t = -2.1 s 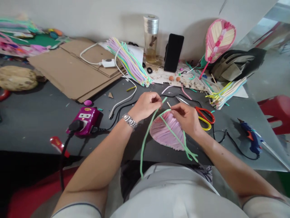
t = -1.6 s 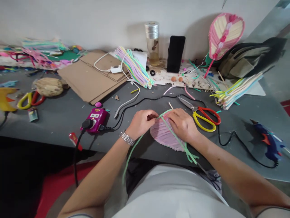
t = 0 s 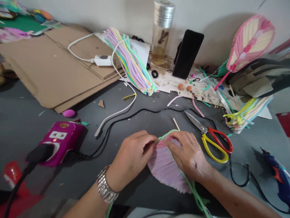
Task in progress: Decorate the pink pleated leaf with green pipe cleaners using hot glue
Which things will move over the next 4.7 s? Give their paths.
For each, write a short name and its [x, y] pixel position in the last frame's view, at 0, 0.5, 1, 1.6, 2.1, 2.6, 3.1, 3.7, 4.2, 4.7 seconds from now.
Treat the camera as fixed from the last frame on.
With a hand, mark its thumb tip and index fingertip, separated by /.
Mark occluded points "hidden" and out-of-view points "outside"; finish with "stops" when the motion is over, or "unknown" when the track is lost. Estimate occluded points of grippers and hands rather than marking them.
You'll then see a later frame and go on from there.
green pipe cleaner: [110, 208] [125, 184] [136, 165] [112, 201] [106, 206] [106, 204] [106, 207] outside hidden hidden
scissors with red and yellow handles: [210, 137] [210, 137] [208, 137] [207, 159] [179, 156] [191, 151] [213, 142] [216, 146] stops
left hand: [151, 143]/[158, 144] [153, 144]/[158, 145] [156, 142]/[154, 138] [151, 144]/[149, 141] [150, 146]/[149, 147] [149, 145]/[150, 146] [152, 143]/[153, 145] [154, 143]/[156, 144] [154, 142]/[156, 145] [153, 143]/[156, 147]
right hand: [172, 145]/[165, 143] [171, 145]/[164, 143] [221, 148]/[219, 143] [201, 178]/[204, 161] [174, 173]/[178, 151] [184, 159]/[200, 161] [211, 147]/[222, 153] [171, 140]/[168, 140] [169, 142]/[166, 139] [171, 145]/[165, 143]

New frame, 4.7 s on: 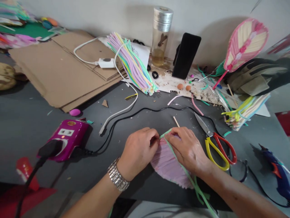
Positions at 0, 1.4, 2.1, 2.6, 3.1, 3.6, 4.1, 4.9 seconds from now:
green pipe cleaner: hidden hidden hidden hidden outside hidden hidden [125, 191]
blue hot glue gun: [277, 170] [277, 170] [277, 170] [277, 170] [250, 154] [218, 136] [195, 136] [190, 148]
right hand: [172, 141]/[166, 140] [172, 144]/[163, 139] [190, 142]/[181, 137] outside unknown

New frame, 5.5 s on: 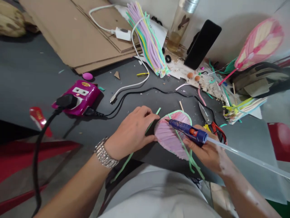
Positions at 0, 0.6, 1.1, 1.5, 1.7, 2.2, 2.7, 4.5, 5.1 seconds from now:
pink pleated leaf with green trim: [174, 136] [175, 131] [180, 123] [183, 123] stops
green pipe cleaner: [129, 157] [128, 157] [136, 152] [151, 135] [157, 131] [150, 136] [165, 141] [172, 120] [178, 113]
blue hot glue gun: [190, 131] [195, 126] [209, 122] [233, 128] [247, 127] [245, 131] [235, 126] [270, 154] [263, 150]
left hand: [156, 138]/[158, 120] [156, 130]/[157, 118] [167, 118]/[166, 112] [167, 120]/[168, 109] [160, 125]/[159, 120] [166, 119]/[164, 120] [180, 126]/[171, 120] [182, 135]/[172, 133] [184, 137]/[175, 133]
right hand: [185, 140]/[187, 141] [187, 136]/[185, 136] [208, 132]/[197, 135] [240, 140]/[225, 140] [242, 138]/[229, 138] [248, 145]/[231, 142] [239, 139]/[224, 137] [268, 150]/[262, 155] [260, 157]/[253, 153]

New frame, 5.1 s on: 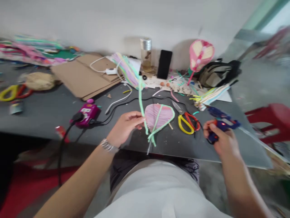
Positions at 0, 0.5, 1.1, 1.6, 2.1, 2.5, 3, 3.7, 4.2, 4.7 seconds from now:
green pipe cleaner: [141, 106] [142, 107] [123, 102] [102, 119] [118, 136] [142, 142] [148, 150] [138, 118] [147, 110] [147, 115]
scissors with red and yellow handles: [185, 118] [185, 118] [185, 118] [188, 115] [191, 170] [195, 175] [195, 169] [186, 119] [177, 93] [180, 104]
blue hot glue gun: [222, 121] [234, 126] [223, 122] [226, 126] stops
left hand: [147, 119]/[146, 121] [148, 124]/[147, 125] [146, 122]/[144, 123] [131, 120]/[128, 120] [148, 128]/[144, 129] [171, 134]/[165, 134] [179, 146]/[174, 147] [152, 132]/[151, 126] [147, 128]/[143, 135] [146, 125]/[142, 132]
right hand: [211, 124]/[211, 124] [228, 125]/[226, 127] [220, 129]/[221, 128] [189, 120]/[190, 115] [200, 181]/[176, 169] [204, 183]/[182, 176] [205, 178]/[183, 175] [187, 121]/[190, 124] [180, 96]/[182, 92] [185, 107]/[184, 103]

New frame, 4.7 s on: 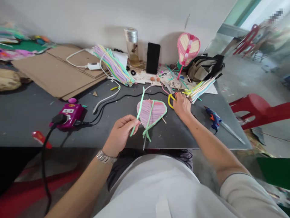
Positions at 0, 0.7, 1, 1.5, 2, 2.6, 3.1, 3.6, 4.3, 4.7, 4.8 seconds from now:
pink pleated leaf with green trim: [151, 113] [151, 113] [151, 113] [151, 126] [149, 129] stops
green pipe cleaner: [140, 110] [143, 113] [156, 98] [159, 113] [146, 115] [140, 113] [140, 112] [141, 112] [140, 114] [150, 104] [151, 105]
left hand: [140, 120]/[136, 128] [138, 126]/[134, 134] [148, 133]/[145, 130] [125, 130]/[128, 134] [125, 135]/[129, 131] [124, 133]/[126, 132] [124, 132]/[125, 133] [123, 131]/[126, 131] [124, 132]/[127, 129] stops
right hand: [177, 101]/[176, 98] [148, 108]/[149, 112] [150, 98]/[149, 99] [161, 111]/[162, 114] [142, 117]/[143, 120] [137, 118]/[138, 121] [136, 117]/[137, 120] [137, 117]/[139, 120] [136, 119]/[137, 121] stops

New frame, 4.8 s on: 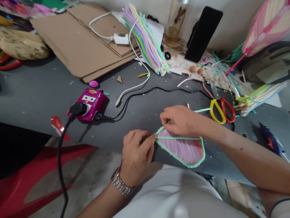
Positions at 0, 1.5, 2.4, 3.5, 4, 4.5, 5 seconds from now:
green pipe cleaner: [194, 112] [198, 112] [196, 116] [194, 109] [181, 102] [186, 106] [186, 106]
blue hot glue gun: [271, 140] [271, 140] [271, 140] [271, 140] [271, 140] [282, 144] outside
right hand: [167, 125]/[169, 128] [175, 125]/[171, 130] [176, 126]/[169, 129] [178, 122]/[168, 126] [173, 111]/[165, 116] [282, 138]/[266, 136] outside/[271, 150]

